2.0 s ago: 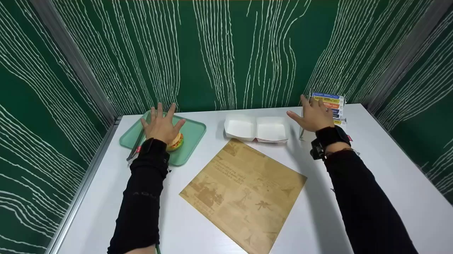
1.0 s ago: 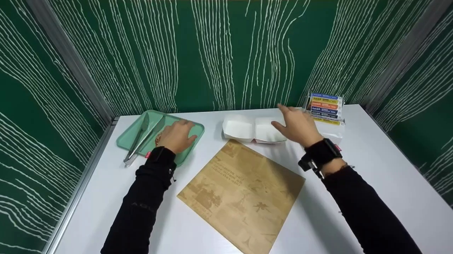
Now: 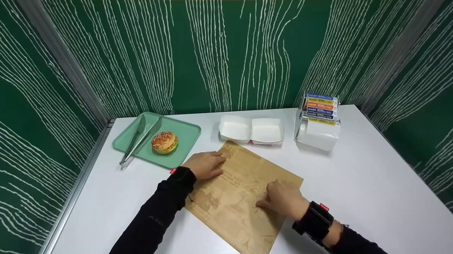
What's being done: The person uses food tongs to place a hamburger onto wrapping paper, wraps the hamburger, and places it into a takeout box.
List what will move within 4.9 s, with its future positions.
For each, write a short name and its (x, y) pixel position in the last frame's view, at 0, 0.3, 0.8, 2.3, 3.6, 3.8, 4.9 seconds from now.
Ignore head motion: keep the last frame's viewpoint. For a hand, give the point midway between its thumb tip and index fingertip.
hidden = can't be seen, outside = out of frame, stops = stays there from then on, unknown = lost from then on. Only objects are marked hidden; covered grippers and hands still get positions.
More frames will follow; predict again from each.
brown printed wrapping paper: (239, 196) (240, 196) (251, 194) stops
green plastic tray: (157, 139) (157, 139) (157, 139) (158, 139) (169, 140) stops
metal food tongs: (140, 140) (140, 140) (140, 140) (140, 140) (140, 140) (155, 141) (155, 138)
left hand: (233, 165) (231, 169) (228, 179) (188, 166) (178, 146) (167, 153) (158, 156)
right hand: (274, 201) (276, 200) (281, 185) (278, 180) (278, 186) (276, 186) (272, 176)

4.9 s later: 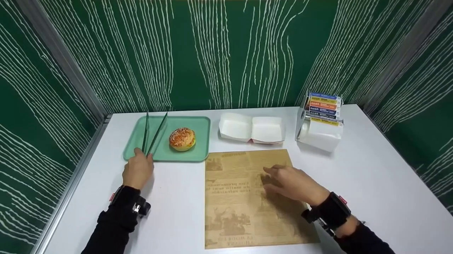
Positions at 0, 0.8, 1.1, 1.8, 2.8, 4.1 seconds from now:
metal food tongs: (152, 137) (214, 131) (232, 138) (243, 144) (247, 141) (204, 145)
left hand: (156, 154) (209, 150) (223, 158) (233, 167) (243, 174) (227, 194)
right hand: (273, 176) (251, 156) (247, 151) (248, 151) (257, 141) (221, 148)

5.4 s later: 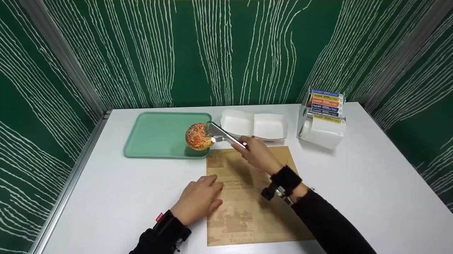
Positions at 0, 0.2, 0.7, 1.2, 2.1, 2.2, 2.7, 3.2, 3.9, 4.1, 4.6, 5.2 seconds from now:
metal food tongs: (234, 140) (244, 143) (270, 155) (286, 169) (293, 179) (293, 179) (298, 168) (294, 150) (277, 139) (271, 140) (265, 138) (215, 124)
sesame-bun hamburger: (200, 137) (210, 139) (236, 151) (251, 165) (255, 175) stops
left hand: (230, 192) (230, 192) (231, 192) (231, 192) (232, 192) (231, 192) (231, 192) (231, 192) (244, 172) (247, 166) (241, 162) (204, 152)
right hand: (244, 146) (256, 149) (285, 163) (301, 178) (308, 187) (308, 187) (307, 172) (301, 151) (285, 128) (278, 130) (270, 140) (273, 159)

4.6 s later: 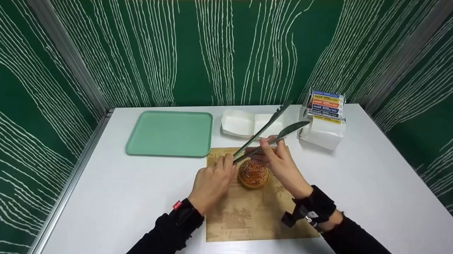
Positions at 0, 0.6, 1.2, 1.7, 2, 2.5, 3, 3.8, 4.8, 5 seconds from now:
metal food tongs: (265, 137) (216, 123) (171, 132) (164, 138) stops
left hand: (241, 160) (204, 150) (167, 156) (157, 162) (157, 163) (163, 158) (205, 155) (221, 163) (235, 158) (243, 161)
right hand: (270, 139) (273, 157) (288, 173) (292, 179) (293, 184) unknown

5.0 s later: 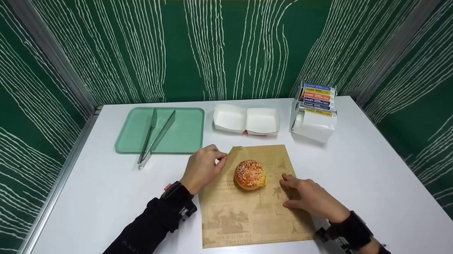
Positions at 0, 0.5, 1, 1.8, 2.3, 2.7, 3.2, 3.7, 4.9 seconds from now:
left hand: (236, 156) (253, 166) (254, 172) (261, 173) (261, 173) (261, 174) (260, 175) (261, 175) (257, 174)
right hand: (290, 192) (290, 192) (290, 192) (289, 197) (311, 231) (308, 224) (302, 198) (287, 182) (267, 168)

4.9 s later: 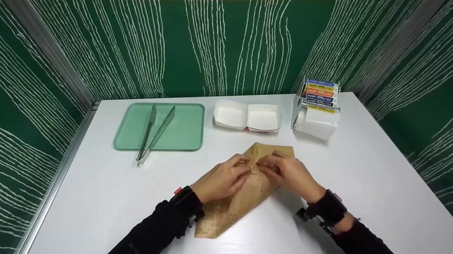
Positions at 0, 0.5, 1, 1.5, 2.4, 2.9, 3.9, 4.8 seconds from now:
right hand: (269, 166) (268, 167) (280, 157) (297, 157) (290, 144) (272, 155) (281, 162) (296, 170)

